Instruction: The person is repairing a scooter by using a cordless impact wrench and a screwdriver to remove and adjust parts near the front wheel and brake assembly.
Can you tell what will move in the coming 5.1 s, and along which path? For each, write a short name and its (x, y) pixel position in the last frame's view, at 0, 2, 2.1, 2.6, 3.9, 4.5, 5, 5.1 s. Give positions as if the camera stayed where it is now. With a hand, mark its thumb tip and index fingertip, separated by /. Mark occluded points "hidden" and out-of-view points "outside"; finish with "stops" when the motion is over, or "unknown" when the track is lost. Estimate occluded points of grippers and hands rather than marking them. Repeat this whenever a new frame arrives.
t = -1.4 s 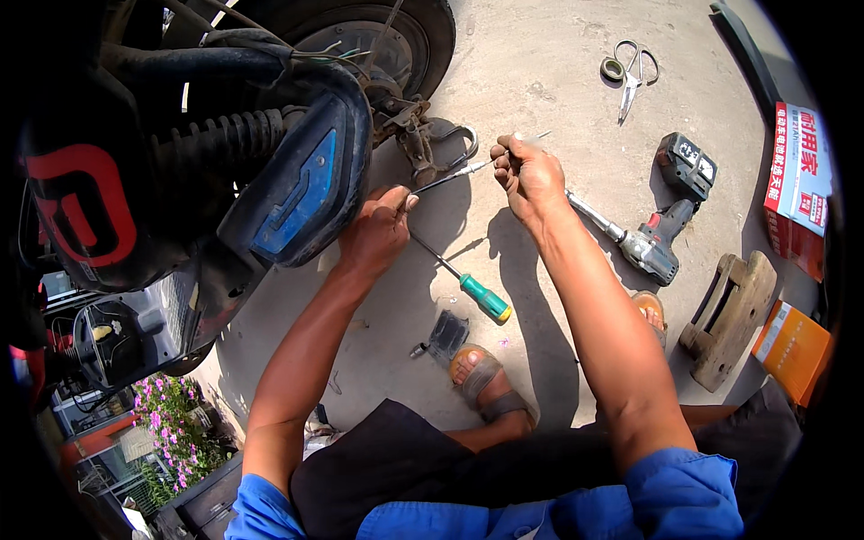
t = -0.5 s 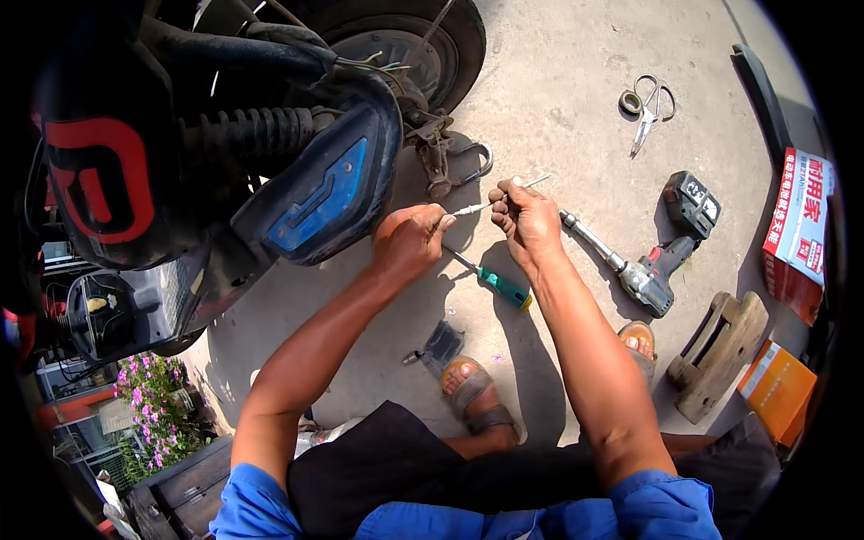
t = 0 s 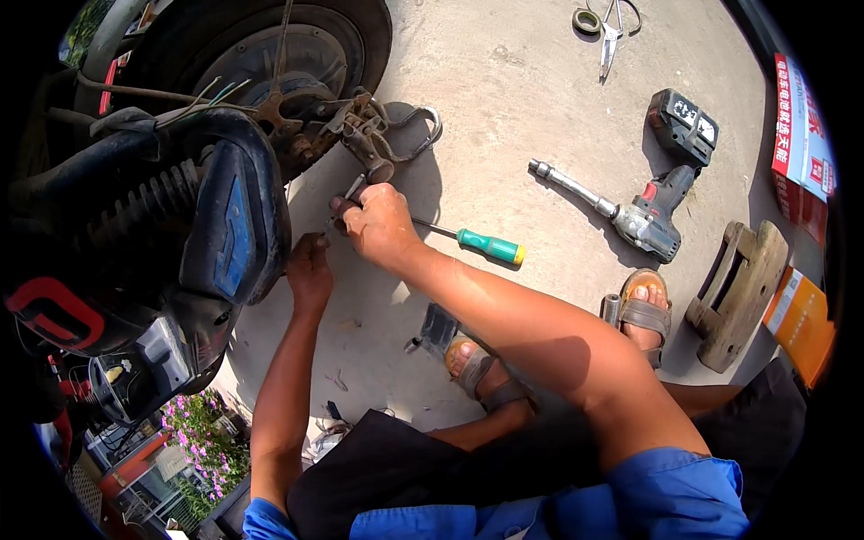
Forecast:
small black plastic cover: (437, 329) (437, 329) (437, 329) (437, 329) (437, 329) (445, 323) (406, 331) (388, 330)
left hand: (319, 240)/(323, 240) (294, 212)/(292, 211) (288, 212)/(284, 213) (277, 230)/(275, 219) (374, 255)/(368, 246) (448, 342)/(450, 306) (408, 311)/(398, 299) (396, 311)/(386, 299)
right hand: (342, 206)/(356, 220) (300, 185)/(298, 182) (295, 181)/(292, 178) (298, 174)/(294, 168) (450, 165)/(458, 172) (447, 234)/(458, 227) (434, 244)/(443, 235) (432, 246)/(441, 239)

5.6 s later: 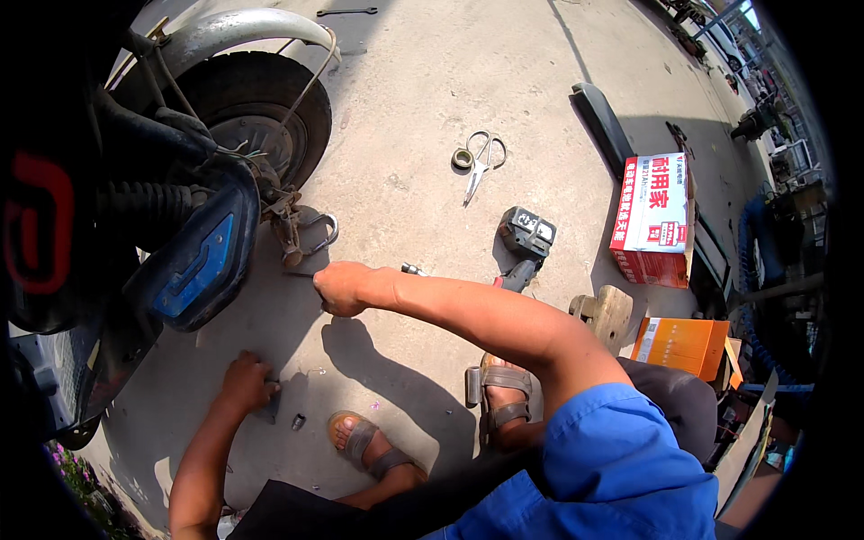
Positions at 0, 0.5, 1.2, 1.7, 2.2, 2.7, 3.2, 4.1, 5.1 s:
red and white printed cardboard box: (653, 219) (657, 224) (646, 203) (598, 133) (572, 149) (580, 146) stops
left hand: (274, 388)/(268, 375) (311, 378)/(303, 363) (321, 379)/(312, 366) (319, 383)/(309, 372) (321, 381)/(313, 368) (326, 380)/(317, 366) (328, 389)/(319, 377) (326, 387)/(318, 376) (318, 397)/(314, 388)
right hand: (336, 301)/(338, 298) (636, 136)/(640, 131) (625, 206)/(629, 202) (595, 210)/(594, 205) (571, 229)/(566, 216) (541, 201)/(547, 214) (522, 172)/(524, 169) (516, 175)/(520, 171) (498, 149)/(499, 146)

